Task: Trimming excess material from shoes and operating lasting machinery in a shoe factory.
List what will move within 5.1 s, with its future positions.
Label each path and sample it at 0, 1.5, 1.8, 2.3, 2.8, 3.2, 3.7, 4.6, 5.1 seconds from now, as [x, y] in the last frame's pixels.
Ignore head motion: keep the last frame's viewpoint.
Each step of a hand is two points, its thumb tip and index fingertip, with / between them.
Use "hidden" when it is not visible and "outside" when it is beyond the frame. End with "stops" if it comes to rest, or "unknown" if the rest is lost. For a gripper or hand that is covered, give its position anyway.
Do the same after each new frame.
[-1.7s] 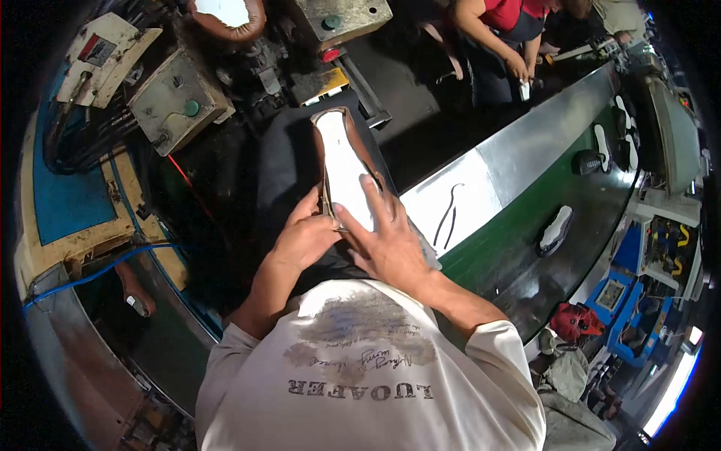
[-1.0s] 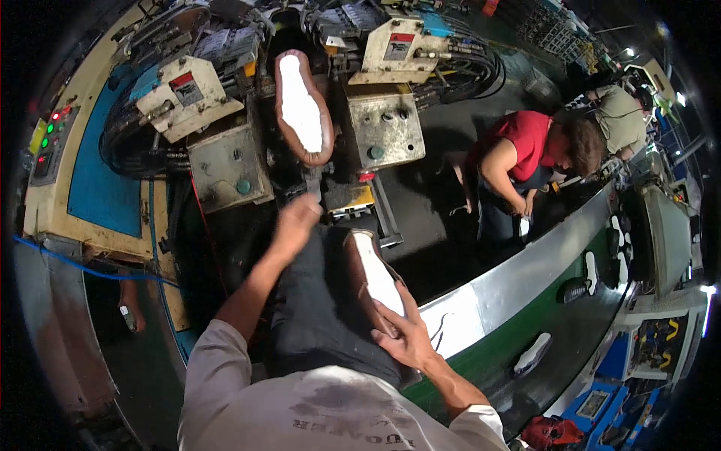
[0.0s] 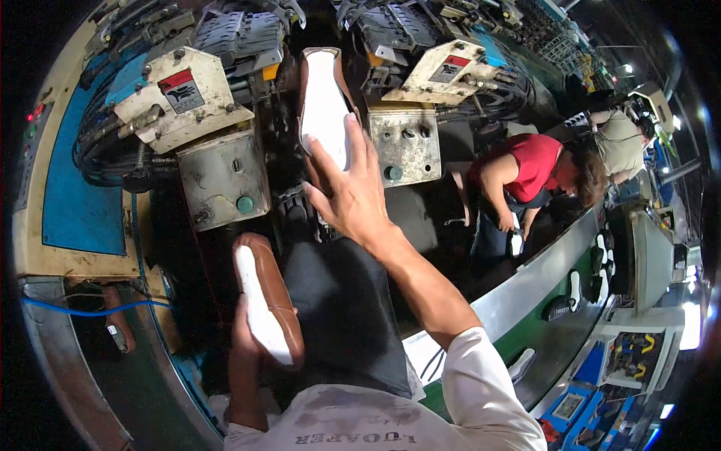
brown shoe with white insole: [327, 113] [332, 125] [333, 111] [323, 45] [330, 24] [355, 246] stops
brown shoe with white insole: [266, 300] [287, 303] [295, 302] [294, 298] [290, 295] [306, 281] [357, 339] [308, 342] [360, 330]
metal lasting pliers: [433, 363] [433, 363] [433, 363] [433, 363] [433, 363] [433, 363] [433, 363] [433, 363] [438, 349]
left hand: [239, 297]/[270, 288] [271, 303]/[279, 292] [276, 300]/[283, 290] [270, 292]/[285, 288] [269, 289]/[283, 288] [295, 283]/[288, 259] [340, 348]/[328, 302] [322, 349]/[292, 312] [325, 330]/[320, 312]
right hand: [317, 190]/[314, 143] [349, 241]/[358, 198] [328, 194]/[317, 140] [309, 100]/[305, 53] [307, 77]/[303, 47] [338, 199]/[345, 163] [349, 285]/[363, 249] [403, 312]/[407, 301] [426, 356]/[443, 354]

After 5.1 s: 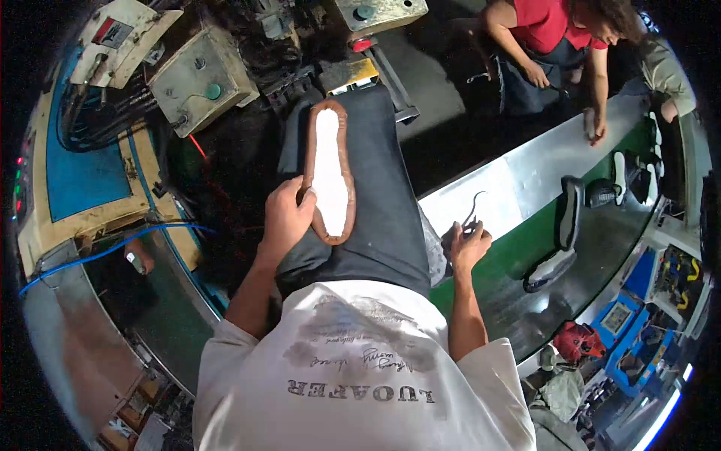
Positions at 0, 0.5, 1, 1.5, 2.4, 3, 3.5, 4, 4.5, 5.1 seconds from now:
brown shoe with white insole: [208, 26] [208, 26] [208, 26] [208, 26] [208, 26] [208, 26] [208, 26] [208, 26] outside [337, 179]
brown shoe with white insole: [330, 171] [329, 174] [333, 169] [334, 169] [340, 168] [299, 184] [166, 282] [128, 262] stops
metal lasting pliers: [471, 216] [436, 202] [335, 199] [335, 201] [335, 198] [356, 172] [367, 173] [360, 168] [391, 173] [360, 202]
left hand: [312, 192]/[305, 174] [309, 206]/[302, 176] [334, 213]/[306, 174] [337, 211]/[310, 174] [333, 203]/[317, 173] [301, 227]/[300, 182] [181, 286]/[165, 286] [179, 96]/[186, 87] outside [322, 201]/[324, 175]
right hand: [459, 226]/[479, 224] [438, 221]/[433, 223] [379, 203]/[361, 174] [374, 211]/[372, 202] [364, 205]/[373, 198] [374, 185]/[383, 197] [385, 167]/[385, 182] [365, 179]/[365, 195] [379, 183]/[380, 203] [380, 213]/[398, 227]

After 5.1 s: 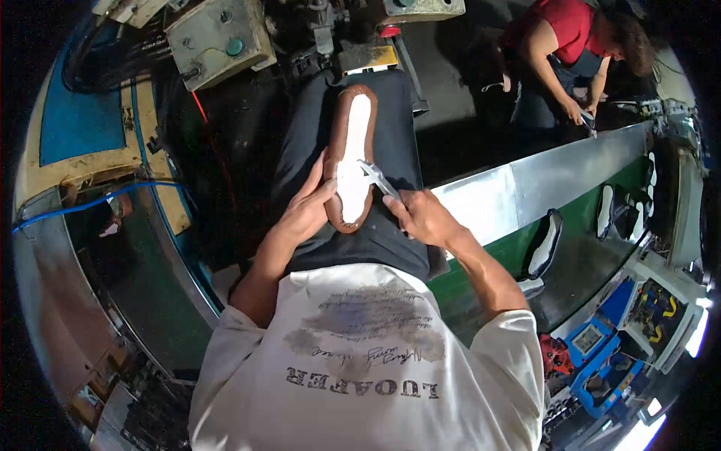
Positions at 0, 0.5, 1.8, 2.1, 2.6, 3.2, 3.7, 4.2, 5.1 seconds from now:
metal lasting pliers: [381, 183] [366, 189] [457, 175] [486, 208] [483, 197] stops
black shoe with white insole: [527, 289] [527, 289] [527, 289] [527, 289] [501, 297] [526, 246] [374, 181] [384, 193] [389, 183]
left hand: [332, 178]/[335, 153] [362, 213]/[331, 153] [159, 209]/[156, 200] [246, 143]/[253, 127] [309, 123]/[314, 112] [490, 247]/[501, 202] [359, 117]/[360, 97] [366, 109]/[370, 102] [376, 132]/[385, 110]
right hand: [390, 199]/[403, 216] [392, 201]/[390, 180] [445, 179]/[445, 184] [457, 206]/[467, 210] [494, 293]/[499, 312] [518, 261]/[505, 247] [384, 196]/[393, 172] [398, 122]/[397, 114] [383, 159]/[395, 108]

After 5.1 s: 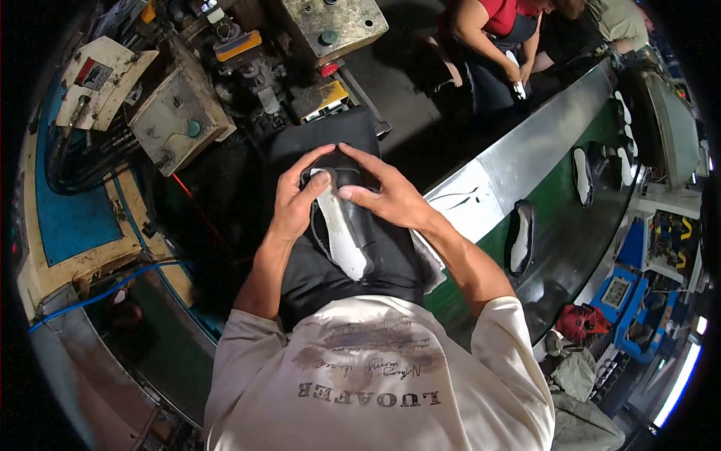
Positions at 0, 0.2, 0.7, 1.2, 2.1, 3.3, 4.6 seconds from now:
black shoe with white insole: [341, 223] [354, 216] [361, 216] [360, 209] [173, 25] outside outside
left hand: [329, 175]/[333, 151] [336, 170]/[338, 148] [344, 176]/[338, 157] [343, 217]/[347, 197] [286, 131]/[277, 121] [277, 139]/[276, 136] [289, 131]/[289, 132]
right hand: [342, 197]/[342, 146] [345, 188]/[346, 146] [353, 179]/[353, 150] [366, 266]/[358, 222] [300, 144]/[279, 93] [191, 43]/[178, 7] [444, 216]/[447, 203]

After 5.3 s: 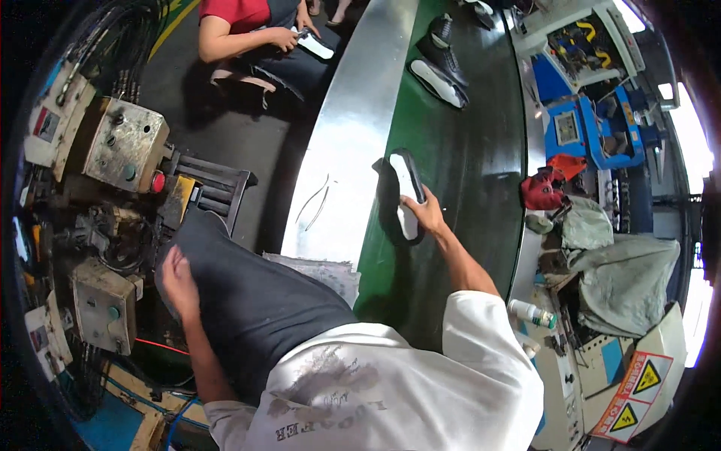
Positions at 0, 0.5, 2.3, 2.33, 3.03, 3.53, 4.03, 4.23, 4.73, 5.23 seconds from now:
black shoe with white insole: hidden hidden hidden hidden hidden [37, 306] [110, 395] [131, 408] [121, 389] [90, 336]
black shoe with white insole: [407, 194] [118, 368] [145, 326] [145, 325] hidden hidden hidden hidden hidden hidden
left hand: [180, 260]/[174, 247] [182, 244]/[171, 224] [159, 259]/[160, 254] [159, 259]/[160, 253] [49, 288]/[58, 273] [57, 300]/[56, 279] [144, 397]/[143, 358] [163, 403]/[163, 371] [167, 387]/[160, 358] [141, 347]/[136, 322]
right hand: [401, 198]/[414, 185] [246, 275]/[242, 217] [243, 302]/[208, 298] [244, 303]/[208, 298] [219, 258]/[184, 235] [98, 273]/[66, 263] [78, 278]/[52, 272] [77, 276]/[51, 267] [64, 279]/[40, 266] unknown

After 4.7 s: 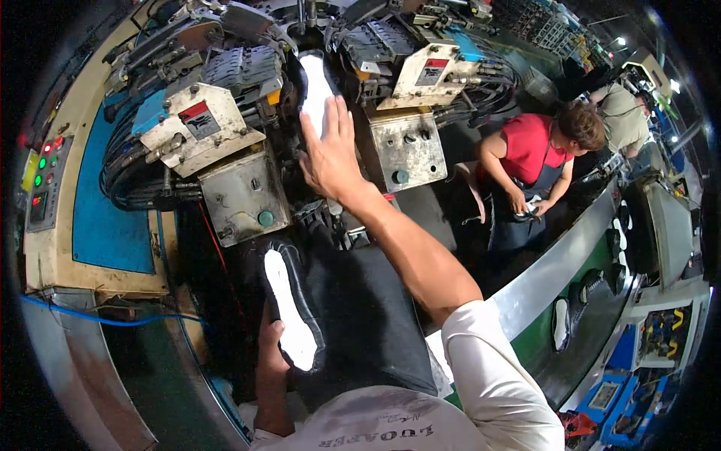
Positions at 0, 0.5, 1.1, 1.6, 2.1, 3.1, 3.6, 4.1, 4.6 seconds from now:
black shoe with white insole: [292, 308] [317, 257] [333, 269] [353, 314] [283, 344] hidden hidden hidden hidden
black shoe with white insole: [561, 324] [561, 324] [561, 324] [561, 324] [561, 324] [561, 324] [542, 331] [506, 347] [411, 337]
left hand: [278, 328]/[283, 299] [304, 286]/[303, 260] [317, 296]/[314, 254] [354, 333]/[319, 289] [280, 348]/[266, 321] [272, 289]/[274, 280] [233, 306]/[236, 300] [468, 356]/[469, 322] [386, 343]/[386, 313]
right hand: [303, 154]/[305, 112] [293, 94]/[297, 60] [370, 281]/[345, 274] [373, 321]/[357, 311] [334, 364]/[329, 325] [536, 369]/[548, 364] [533, 339]/[550, 330] [498, 351]/[489, 341] [431, 329]/[425, 341]

